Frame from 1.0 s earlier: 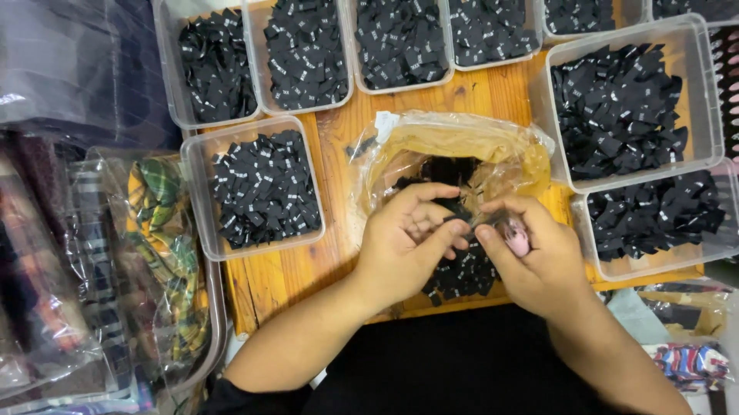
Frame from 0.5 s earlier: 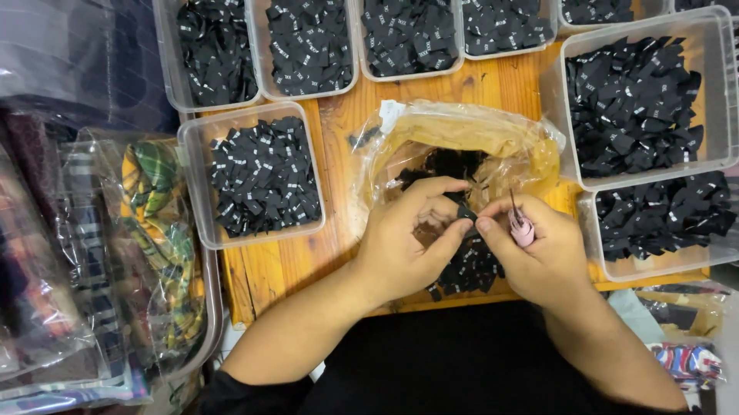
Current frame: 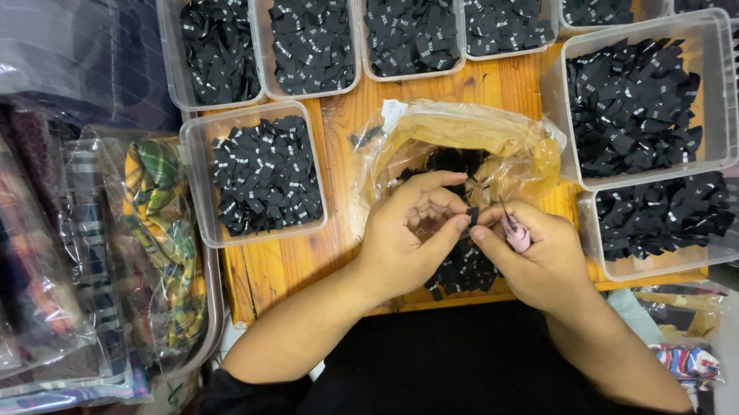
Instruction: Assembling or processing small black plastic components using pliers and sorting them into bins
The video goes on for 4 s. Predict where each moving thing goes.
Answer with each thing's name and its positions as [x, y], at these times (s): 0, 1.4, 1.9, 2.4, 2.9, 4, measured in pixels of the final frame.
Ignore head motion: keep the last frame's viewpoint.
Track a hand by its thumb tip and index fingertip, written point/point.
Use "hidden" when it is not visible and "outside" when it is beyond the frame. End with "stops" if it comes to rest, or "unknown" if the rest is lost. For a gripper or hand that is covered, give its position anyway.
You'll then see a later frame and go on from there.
pink-handled snips: [515, 233] [518, 230] [515, 232] [493, 239] [485, 236] [480, 232]
left hand: [468, 212]/[466, 178] [463, 225]/[471, 220] stops
right hand: [477, 226]/[477, 220] [481, 227]/[481, 223] [480, 231]/[479, 227] [497, 244]/[475, 251] [490, 241]/[470, 247] [489, 234]/[470, 242]

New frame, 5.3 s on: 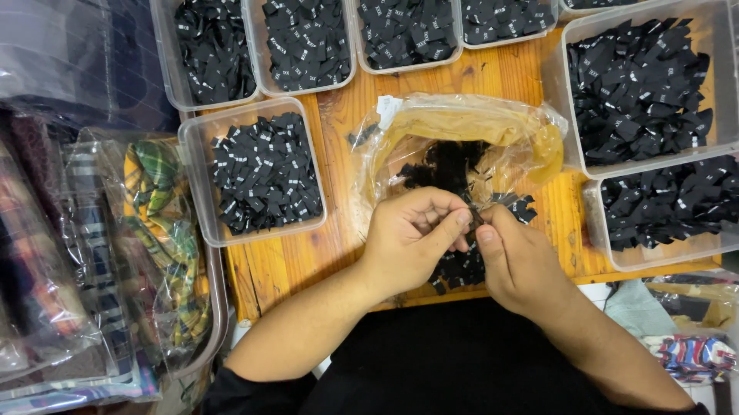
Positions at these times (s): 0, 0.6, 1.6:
pink-handled snips: [479, 220] [478, 218] [540, 231]
small black label piece: [472, 211] [472, 211] [457, 201]
left hand: [466, 210]/[470, 214] [466, 211]/[470, 215] [438, 202]/[461, 194]
right hand: [488, 224]/[472, 232] [487, 224]/[473, 234] [523, 236]/[516, 229]

